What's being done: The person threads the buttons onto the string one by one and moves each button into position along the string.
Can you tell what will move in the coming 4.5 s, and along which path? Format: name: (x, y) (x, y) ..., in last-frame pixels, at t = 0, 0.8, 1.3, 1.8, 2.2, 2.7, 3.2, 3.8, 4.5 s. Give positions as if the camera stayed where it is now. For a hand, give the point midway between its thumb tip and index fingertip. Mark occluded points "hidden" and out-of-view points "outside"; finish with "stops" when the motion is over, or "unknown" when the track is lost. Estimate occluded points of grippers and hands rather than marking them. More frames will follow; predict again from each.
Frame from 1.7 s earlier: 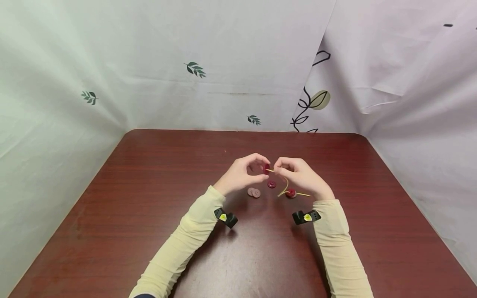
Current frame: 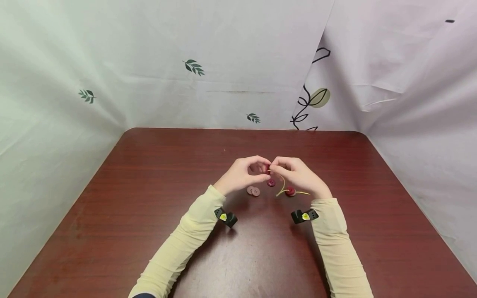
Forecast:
yellow string: (284, 185) (279, 187) (279, 187) (279, 187) (279, 187) (280, 186) (279, 187) (271, 187) (267, 183)
left hand: (268, 173) (267, 173) (267, 172) (265, 171) (262, 171) (262, 173) (262, 172) (260, 172) (256, 164)

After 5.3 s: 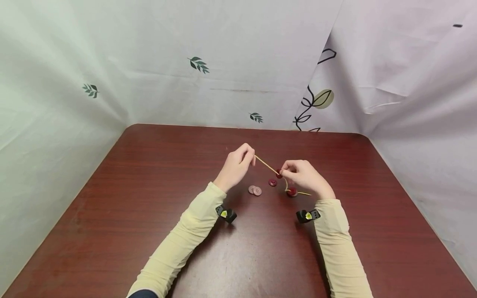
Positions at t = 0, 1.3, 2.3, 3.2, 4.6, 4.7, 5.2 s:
yellow string: (278, 173) (275, 173) (272, 179) (271, 186) (282, 185) stops
dark red button: (279, 174) (289, 186) (284, 194) stops
left hand: (250, 155) (246, 150) (251, 154) (262, 160) (257, 192) stops
right hand: (281, 176) (293, 188) (293, 179) (263, 162) (270, 168) stops

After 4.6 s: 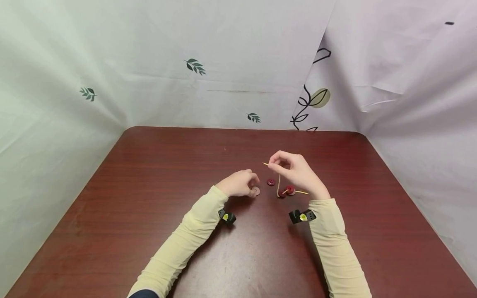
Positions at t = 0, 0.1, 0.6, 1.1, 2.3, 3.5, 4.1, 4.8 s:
yellow string: (279, 185) (279, 185) (280, 186) (280, 185) (281, 187) (278, 187) (278, 188) (266, 192)
pink button: (256, 191) (256, 191) (257, 191) (261, 176) (261, 170) stops
left hand: (255, 192) (254, 193) (254, 193) (261, 179) (258, 172) (261, 173) (261, 169) (260, 168)

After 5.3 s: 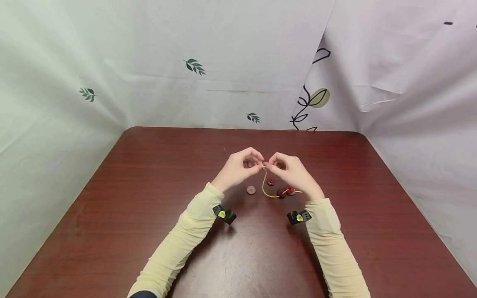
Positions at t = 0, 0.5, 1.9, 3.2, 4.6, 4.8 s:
yellow string: (263, 187) (269, 184) (269, 169) (268, 173) (278, 177) (278, 178)
pink button: (265, 166) (267, 169) (280, 182) (279, 189) stops
left hand: (259, 164) (255, 160) (245, 149) (249, 152) (257, 159) (256, 165)
right hand: (265, 168) (267, 169) (281, 183) (283, 173) (263, 163) (264, 163)

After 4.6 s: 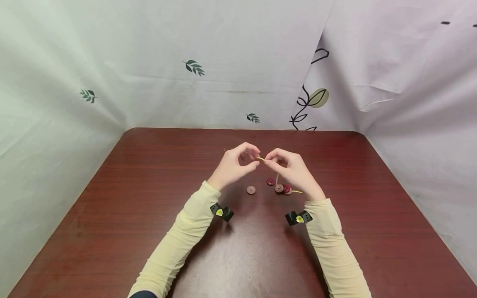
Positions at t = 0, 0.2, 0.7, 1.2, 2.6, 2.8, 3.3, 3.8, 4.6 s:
pink button: (250, 190) (250, 190) (250, 190) (251, 190) (261, 167) (262, 165) stops
left hand: (256, 159) (256, 165) (251, 187) (249, 192) (261, 169) (260, 169) (261, 160) stops

